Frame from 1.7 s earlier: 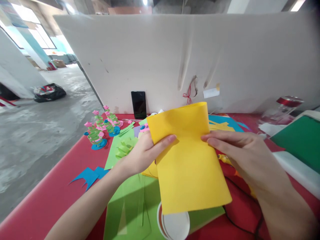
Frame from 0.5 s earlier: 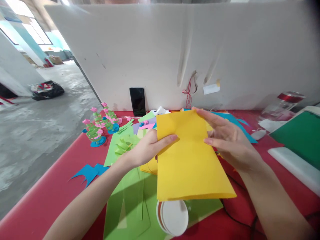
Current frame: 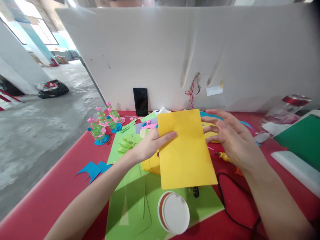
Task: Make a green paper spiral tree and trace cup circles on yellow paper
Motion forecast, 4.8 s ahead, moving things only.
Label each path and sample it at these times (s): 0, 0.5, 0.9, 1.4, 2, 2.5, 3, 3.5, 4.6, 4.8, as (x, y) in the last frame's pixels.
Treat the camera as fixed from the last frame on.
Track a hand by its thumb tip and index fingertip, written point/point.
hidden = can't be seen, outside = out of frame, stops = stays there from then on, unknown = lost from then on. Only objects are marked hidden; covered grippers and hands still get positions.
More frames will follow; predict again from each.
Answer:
folded yellow paper sheet: (184, 149) (179, 143) (175, 150) (147, 123) (145, 109) (146, 116) (141, 112) (153, 115) (170, 133) (172, 140)
left hand: (177, 133)/(177, 134) (171, 131)/(173, 132) (169, 118)/(169, 124) (147, 105)/(145, 108) (133, 93)/(134, 95) (130, 99)/(130, 101) (122, 106)/(125, 105) (136, 114)/(138, 113) (160, 122)/(162, 121) (164, 127)/(165, 127)
right hand: (215, 122)/(205, 116) (199, 126)/(191, 131) (185, 124)/(181, 133) (205, 132)/(207, 140) (177, 134)/(176, 135) (169, 132)/(166, 131) (181, 123)/(182, 121) (186, 116)/(183, 118) (198, 125)/(194, 122) (200, 111)/(195, 106)

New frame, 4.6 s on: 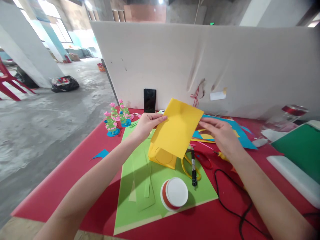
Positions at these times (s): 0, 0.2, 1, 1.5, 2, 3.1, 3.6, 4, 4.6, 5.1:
folded yellow paper sheet: (177, 128) (178, 134) (174, 145) (186, 136) (181, 136) (187, 132) (188, 138) (188, 139) (195, 145) (189, 144)
left hand: (169, 118)/(170, 118) (172, 122)/(172, 123) (175, 128)/(174, 130) (160, 122)/(168, 108) (177, 137)/(174, 131) (184, 127)/(183, 114) (190, 138)/(188, 131) (189, 138)/(187, 133) (190, 131)/(184, 137) (183, 129)/(182, 132)
right hand: (200, 123)/(197, 121) (202, 111)/(199, 107) (188, 121)/(187, 127) (204, 118)/(199, 119) (186, 121)/(183, 122) (206, 129)/(203, 125) (208, 137)/(207, 136) (208, 140)/(206, 138) (214, 133)/(216, 128) (208, 134)/(210, 131)

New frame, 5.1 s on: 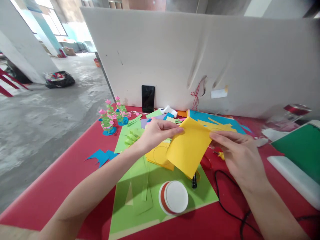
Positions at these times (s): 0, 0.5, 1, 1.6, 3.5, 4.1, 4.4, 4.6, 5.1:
folded yellow paper sheet: (190, 146) (181, 164) (176, 169) (175, 174) hidden (178, 147) (185, 149) (199, 143) (182, 160)
left hand: (184, 130)/(182, 132) (188, 148)/(183, 149) (183, 153)/(179, 154) (182, 156)/(177, 157) (166, 123)/(168, 122) (175, 135)/(178, 136) (163, 137)/(166, 138) (158, 132)/(160, 132) (178, 153)/(181, 156)
right hand: (210, 135)/(213, 133) (186, 142)/(186, 148) (196, 144)/(201, 153) (194, 154)/(183, 149) unknown

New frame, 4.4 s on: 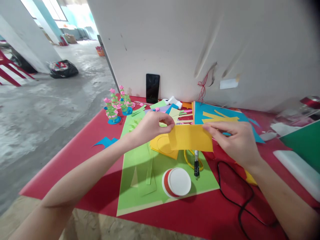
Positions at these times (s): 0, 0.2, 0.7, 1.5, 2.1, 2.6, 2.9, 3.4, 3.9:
folded yellow paper sheet: (190, 137) (205, 132) (186, 148) (188, 145) (184, 144) (183, 146) (180, 143) (178, 147) (205, 138)
left hand: (168, 125)/(171, 126) (163, 120)/(164, 121) (183, 141)/(186, 144) (180, 142)/(183, 144) (173, 142)/(175, 146) (178, 145)/(179, 147) (172, 139)/(174, 143) (177, 136)/(184, 131) (162, 132)/(164, 133)
right hand: (210, 126)/(206, 127) (220, 126)/(214, 127) (192, 143)/(188, 144) (195, 142)/(191, 141) (211, 136)/(208, 137) (184, 142)/(182, 143) (206, 134)/(205, 134) (192, 137)/(189, 136) (219, 129)/(216, 128)

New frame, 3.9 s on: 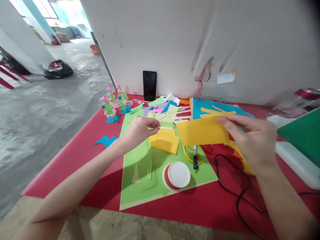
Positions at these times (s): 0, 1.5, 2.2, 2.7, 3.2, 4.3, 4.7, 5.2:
folded yellow paper sheet: (202, 131) (179, 140) (179, 135) (191, 133) (182, 137) (174, 144) (174, 146) (212, 146)
left hand: (160, 128)/(162, 129) (180, 128)/(180, 125) (176, 126)/(176, 123) (162, 118)/(165, 117) (180, 129)/(179, 135) (172, 138)/(176, 138) (171, 141)/(175, 142) (168, 182)/(175, 149)
right hand: (215, 122)/(213, 121) (190, 127)/(188, 128) (195, 127)/(192, 125) (207, 129)/(203, 129) (198, 129)/(196, 121) (194, 136)/(191, 136) (191, 142)/(189, 142) (239, 150)/(238, 148)

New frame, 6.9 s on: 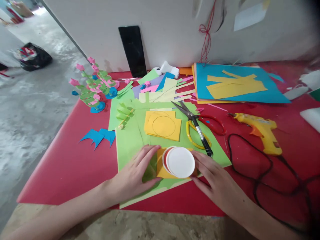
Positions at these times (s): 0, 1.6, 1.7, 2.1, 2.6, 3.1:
left hand: (158, 177)/(159, 147) (155, 178)/(165, 168) (155, 177)/(164, 166) (156, 177)/(164, 168) (156, 178)/(165, 168) (157, 176)/(164, 164)

